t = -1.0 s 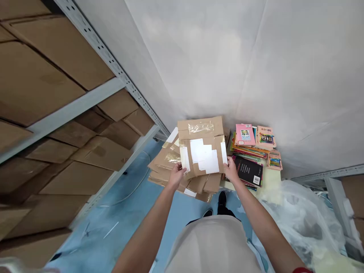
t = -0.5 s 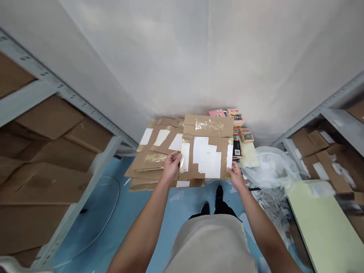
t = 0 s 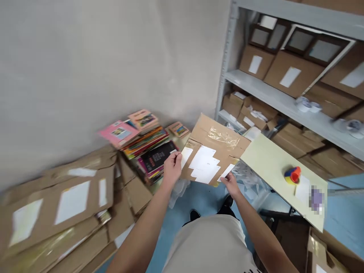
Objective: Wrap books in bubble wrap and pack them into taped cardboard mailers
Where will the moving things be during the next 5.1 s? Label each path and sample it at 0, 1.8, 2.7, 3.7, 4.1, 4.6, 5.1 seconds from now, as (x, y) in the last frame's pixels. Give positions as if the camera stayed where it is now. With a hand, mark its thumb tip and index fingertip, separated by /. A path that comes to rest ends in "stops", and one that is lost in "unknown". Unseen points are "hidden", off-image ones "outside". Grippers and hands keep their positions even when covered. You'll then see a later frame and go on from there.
small cardboard box with white labels: (212, 152) (281, 141) (281, 146) (279, 149) (280, 148) (275, 153) (273, 152)
left hand: (182, 154)/(183, 155) (271, 145)/(272, 148) (270, 147)/(267, 143) (267, 143)/(268, 140) (268, 141)/(269, 139) (264, 147)/(265, 145) (262, 150)/(265, 147)
right hand: (221, 177)/(222, 171) (287, 152)/(298, 149) (292, 152)/(289, 152) (286, 159)/(289, 155) (286, 157)/(288, 153) (283, 163)/(283, 159) (266, 157)/(269, 149)

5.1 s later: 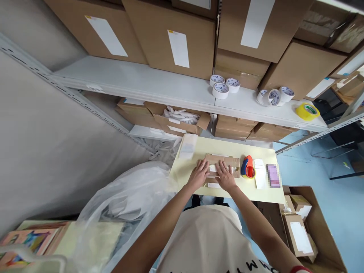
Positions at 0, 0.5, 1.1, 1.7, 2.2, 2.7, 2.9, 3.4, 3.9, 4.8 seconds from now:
small cardboard box with white labels: (219, 169) (217, 169) (219, 169) (218, 173) (215, 174) (215, 174) (215, 174) (218, 173) (223, 170) (218, 162)
orange and blue tape dispenser: (248, 167) (248, 167) (247, 165) (226, 163) (229, 164) (232, 168) (231, 168) (231, 168) (240, 167) (244, 163)
left hand: (208, 172)/(209, 163) (212, 176)/(215, 165) (213, 177)/(217, 167) (217, 172)/(218, 167) (220, 159)/(220, 160) (203, 160)/(201, 163) (204, 161)/(203, 160) (215, 176)/(208, 155) (213, 176)/(215, 156) (232, 175)/(230, 158)
right hand: (216, 177)/(215, 164) (214, 179)/(216, 164) (242, 169)/(249, 163) (234, 155)/(232, 162) (235, 157)/(231, 163) (233, 165)/(234, 166) (231, 165)/(232, 165) (233, 165)/(233, 165) (241, 166)/(241, 166) (244, 162)/(242, 162)

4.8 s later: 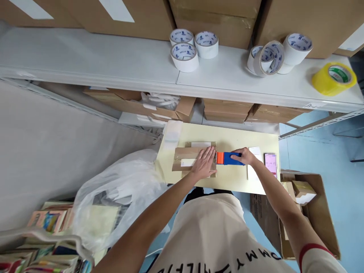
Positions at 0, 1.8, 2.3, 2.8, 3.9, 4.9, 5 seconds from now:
small cardboard box with white labels: (195, 159) (194, 166) (193, 172) (194, 167) (196, 165) (197, 167) (198, 168)
orange and blue tape dispenser: (230, 159) (238, 173) stops
left hand: (217, 170)/(215, 150) (178, 160)/(181, 155) (175, 159)/(182, 150) (184, 154)/(188, 149) (180, 157)/(179, 150) (190, 174)/(186, 154) (190, 175)/(185, 155)
right hand: (230, 157)/(229, 156) (215, 173)/(223, 155) (217, 162)/(224, 153) unknown

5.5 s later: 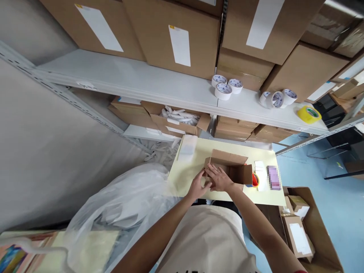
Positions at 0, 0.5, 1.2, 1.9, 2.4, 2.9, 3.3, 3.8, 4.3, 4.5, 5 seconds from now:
small cardboard box with white labels: (229, 169) (227, 171) (227, 171) (227, 171) (227, 170) (226, 171) (221, 166) (220, 171) (220, 171) (221, 171) (223, 176)
orange and blue tape dispenser: (254, 180) (254, 180) (254, 180) (254, 180) (254, 180) (254, 180) (254, 180) (254, 180) (249, 174) (249, 168) (230, 168)
bubble-wrapped book: (188, 148) (187, 146) (191, 149) (234, 170) (236, 169) (236, 169) (236, 169) hidden hidden hidden hidden
left hand: (209, 182)/(206, 169) (189, 152)/(184, 151) (178, 157)/(176, 153) (215, 167)/(219, 163) (213, 169)/(208, 156) (212, 189)/(214, 177) (204, 168)/(204, 159) (209, 171)/(213, 162) (216, 179)/(220, 167) (217, 180)/(221, 167) (218, 176)/(222, 171)
right hand: (211, 192)/(204, 170) (211, 191)/(204, 173) (212, 191)/(203, 171) (241, 181)/(250, 169) (240, 180)/(253, 168) (237, 192)/(236, 180) (233, 170)/(242, 157) (233, 175)/(233, 171) (245, 180)/(246, 178) (252, 173)/(251, 174) (234, 161)/(242, 170)

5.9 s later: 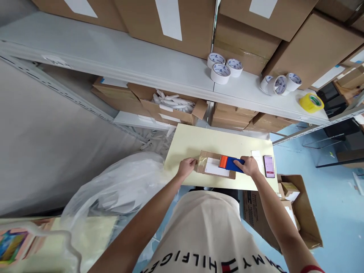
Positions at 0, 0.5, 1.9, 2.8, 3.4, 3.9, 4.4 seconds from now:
small cardboard box with white labels: (216, 166) (218, 165) (204, 163) (205, 163) (209, 162) (207, 154) (226, 148)
orange and blue tape dispenser: (231, 164) (233, 163) (234, 169) (245, 168) (245, 168) (244, 166) (250, 165)
left hand: (197, 160)/(196, 162) (213, 174)/(205, 148) (221, 179)/(227, 167) (187, 157)/(188, 154) (197, 153)/(194, 154) (192, 150)/(190, 148) (245, 153)/(240, 152)
right hand: (234, 160)/(242, 167) (235, 159)/(242, 167) (234, 167)/(240, 171) (225, 179)/(233, 162) (225, 151)/(225, 153) (233, 171)/(238, 166) (250, 173)/(249, 173)

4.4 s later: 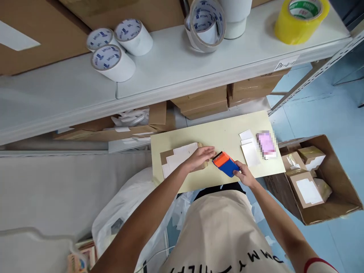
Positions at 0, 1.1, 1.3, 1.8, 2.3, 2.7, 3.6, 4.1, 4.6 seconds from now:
small cardboard box with white labels: (182, 160) (189, 157) (190, 157) (182, 162) (187, 161) (187, 161) (181, 156) (187, 158) (188, 159)
orange and blue tape dispenser: (226, 165) (214, 181) (213, 181) (214, 164) (204, 149) (218, 181) (213, 168) (207, 157) (210, 158)
left hand: (216, 152)/(215, 148) (205, 156)/(204, 162) (206, 151)/(210, 149) (193, 162)/(195, 151) (194, 147)/(188, 139) (194, 146)/(187, 140) (196, 156)/(187, 139) (190, 157)/(174, 142) (194, 160)/(185, 137)
right hand: (232, 171)/(233, 170) (216, 179)/(209, 188) (215, 179)/(209, 188) (218, 159)/(213, 165) (211, 153)/(207, 143) (225, 186)/(219, 173) (219, 175)/(217, 160) (211, 164)/(212, 151) (218, 163)/(211, 152)

